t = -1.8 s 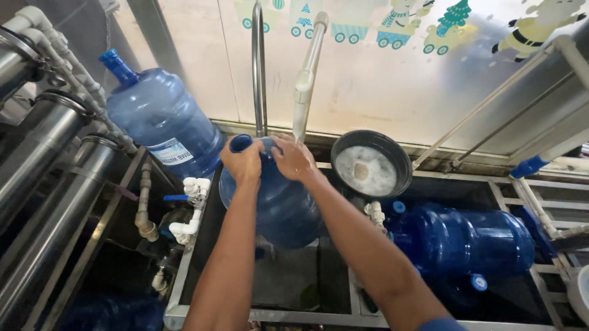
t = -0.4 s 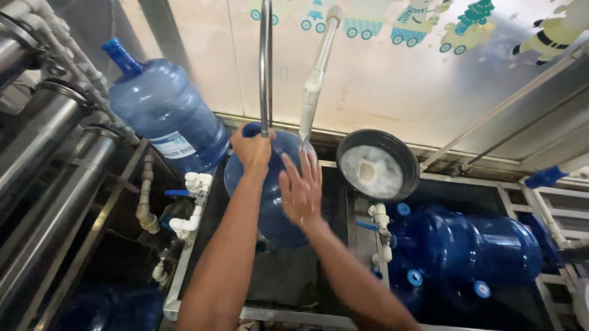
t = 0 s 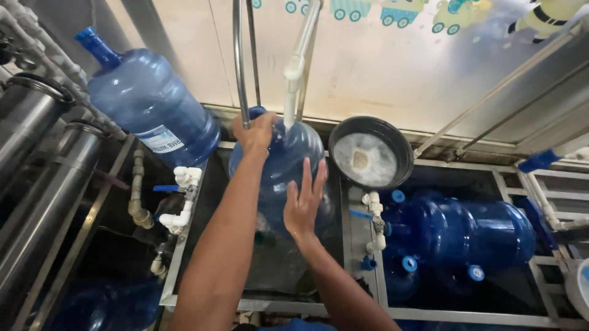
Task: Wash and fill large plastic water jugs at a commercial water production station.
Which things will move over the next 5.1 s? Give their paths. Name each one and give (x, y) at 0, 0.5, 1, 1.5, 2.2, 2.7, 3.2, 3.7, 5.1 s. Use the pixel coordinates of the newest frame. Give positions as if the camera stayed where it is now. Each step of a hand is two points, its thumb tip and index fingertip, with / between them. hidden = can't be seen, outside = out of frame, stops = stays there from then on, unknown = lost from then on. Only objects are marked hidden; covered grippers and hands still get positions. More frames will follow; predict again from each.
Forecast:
large blue water jug with white label: (278, 179) (272, 175) (258, 173) (279, 179) (301, 192) (309, 196) (297, 194) (276, 199) (226, 205)
left hand: (271, 115)/(265, 121) (235, 139)/(229, 130) (208, 138)/(203, 136) (242, 116)/(238, 115) (294, 109)/(274, 109) (317, 121)/(306, 121) (286, 133)/(280, 124) (241, 166)/(243, 146) (95, 247)/(96, 238)
right hand: (293, 183)/(306, 160) (289, 128)/(284, 120) (294, 149)/(289, 138) (321, 198)/(331, 186) (344, 225)/(324, 220) (345, 230)/(322, 225) (348, 231)/(326, 230) (335, 212)/(317, 210) (278, 139)/(279, 142)

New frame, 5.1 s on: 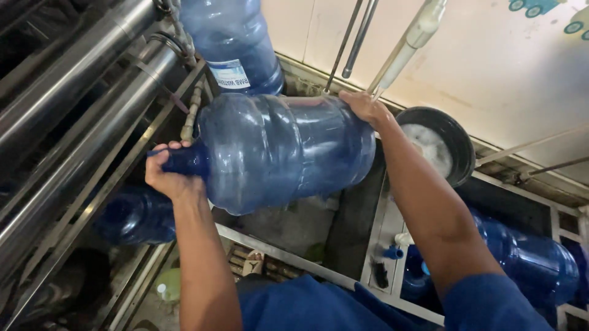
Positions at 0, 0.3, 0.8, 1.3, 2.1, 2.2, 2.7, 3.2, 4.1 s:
large blue water jug with white label: (281, 150) (281, 140) (341, 152) (344, 193) (311, 226) (309, 225) (310, 199) (292, 188) (290, 186)
blue valve lever handle: (243, 121) (243, 121) (243, 121) (243, 121) (243, 121) (243, 121) (243, 121) (209, 143) (206, 152)
left hand: (161, 155)/(162, 147) (175, 153)/(182, 155) (225, 150)/(226, 150) (299, 181)/(302, 191) (282, 210)/(295, 222) (281, 209)/(293, 221) (284, 170)/(279, 157) (236, 149)/(222, 146) (229, 148)/(222, 158)
right hand: (343, 96)/(342, 100) (366, 126)/(356, 123) (411, 159)/(382, 159) (397, 212)/(396, 183) (329, 233)/(341, 217) (326, 230)/(337, 214) (323, 204)/(325, 189) (289, 186)/(294, 169) (287, 196)/(284, 180)

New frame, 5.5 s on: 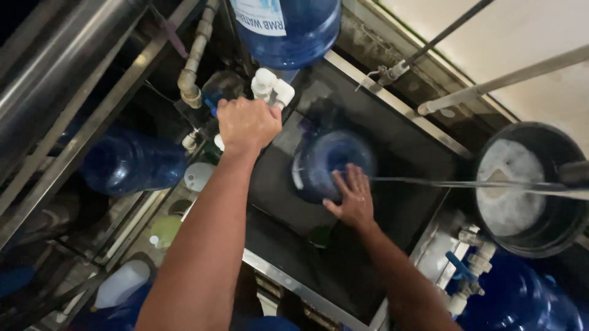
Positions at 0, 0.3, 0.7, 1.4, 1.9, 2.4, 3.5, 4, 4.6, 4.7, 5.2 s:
large blue water jug with white label: (333, 165) (331, 185) (331, 191) (333, 174) (336, 173) (335, 182) (339, 165) (342, 162) (341, 163) (342, 171) (334, 170)
right hand: (326, 201)/(337, 172) (309, 187)/(331, 168) (307, 203)/(322, 188) (337, 196)/(351, 184) (316, 202)/(335, 188) (305, 202)/(322, 186) (339, 149)/(350, 130) (350, 146)/(365, 130) (353, 155)/(369, 145) (326, 166)/(338, 155) (315, 197)/(330, 185)

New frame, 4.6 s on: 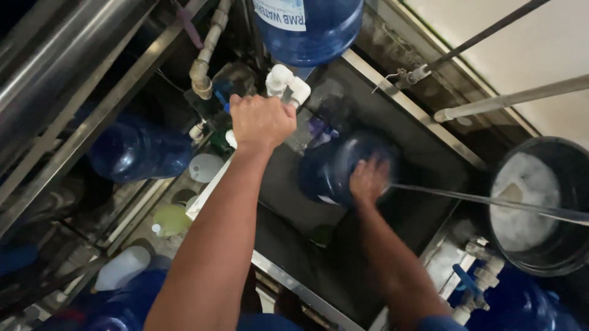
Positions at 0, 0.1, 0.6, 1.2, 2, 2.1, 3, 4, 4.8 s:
large blue water jug with white label: (348, 168) (347, 176) (341, 175) (342, 183) (342, 170) (345, 175) (347, 164) (345, 187) (327, 215)
blue valve lever handle: (248, 109) (252, 111) (258, 119) (262, 123) (274, 123) (274, 122) (273, 117) hidden (430, 38)
left hand: (287, 105)/(272, 116) (285, 104)/(269, 116) (289, 102)/(273, 115) (290, 102)/(275, 114) (287, 107)/(273, 116) (287, 106)/(273, 116) (289, 106)/(276, 121) (309, 98)/(299, 84) (325, 213)/(308, 178)
right hand: (361, 161)/(377, 152) (332, 170)/(345, 160) (321, 201)/(336, 189) (319, 198)/(331, 183) (344, 191)/(354, 179) (325, 196)/(337, 182) (353, 166)/(369, 159) (354, 176)/(370, 167) (349, 233)/(350, 229)

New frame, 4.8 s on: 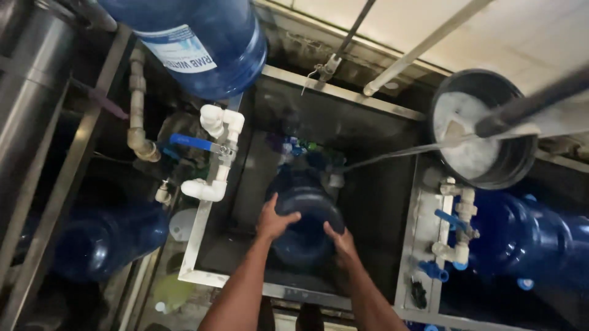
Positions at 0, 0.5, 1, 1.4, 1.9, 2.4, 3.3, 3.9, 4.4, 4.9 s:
large blue water jug with white label: (303, 216) (381, 240) (429, 209) (422, 191) (449, 211) (476, 213) (443, 189) (488, 216) outside outside
left hand: (299, 216)/(274, 191) (282, 196)/(286, 182) (300, 178)/(310, 181) (308, 175)/(315, 184) (323, 190)/(333, 194) (342, 187)/(355, 189) (341, 184)/(359, 182) (359, 185)/(382, 178) (450, 174)/(476, 167) (459, 170)/(493, 159)
right hand: (326, 224)/(329, 218) (470, 254)/(448, 256) outside/(575, 220) outside outside outside (580, 269)/outside outside outside unknown

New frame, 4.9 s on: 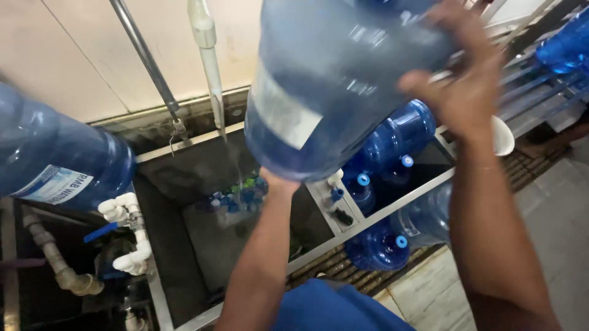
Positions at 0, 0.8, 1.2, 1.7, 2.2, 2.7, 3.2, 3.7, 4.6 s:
large blue water jug with white label: (336, 78) (370, 63) (389, 35) (360, 57) (371, 58) (366, 49) (355, 64) (349, 92) (407, 84)
left hand: (267, 149)/(280, 132) (292, 129)/(306, 110) (293, 111)/(312, 94) (292, 125)/(304, 106) (291, 122)/(303, 105) (280, 123)/(300, 122) (282, 140)/(296, 132) (289, 142)/(303, 141) (298, 133)/(309, 128)
right hand: (393, 89)/(427, 26) (438, 68)/outside (527, 2)/outside (417, 58)/outside (434, 46)/outside (462, 28)/outside (421, 57)/(451, 11) (408, 80)/(434, 39) (510, 92)/(540, 61)

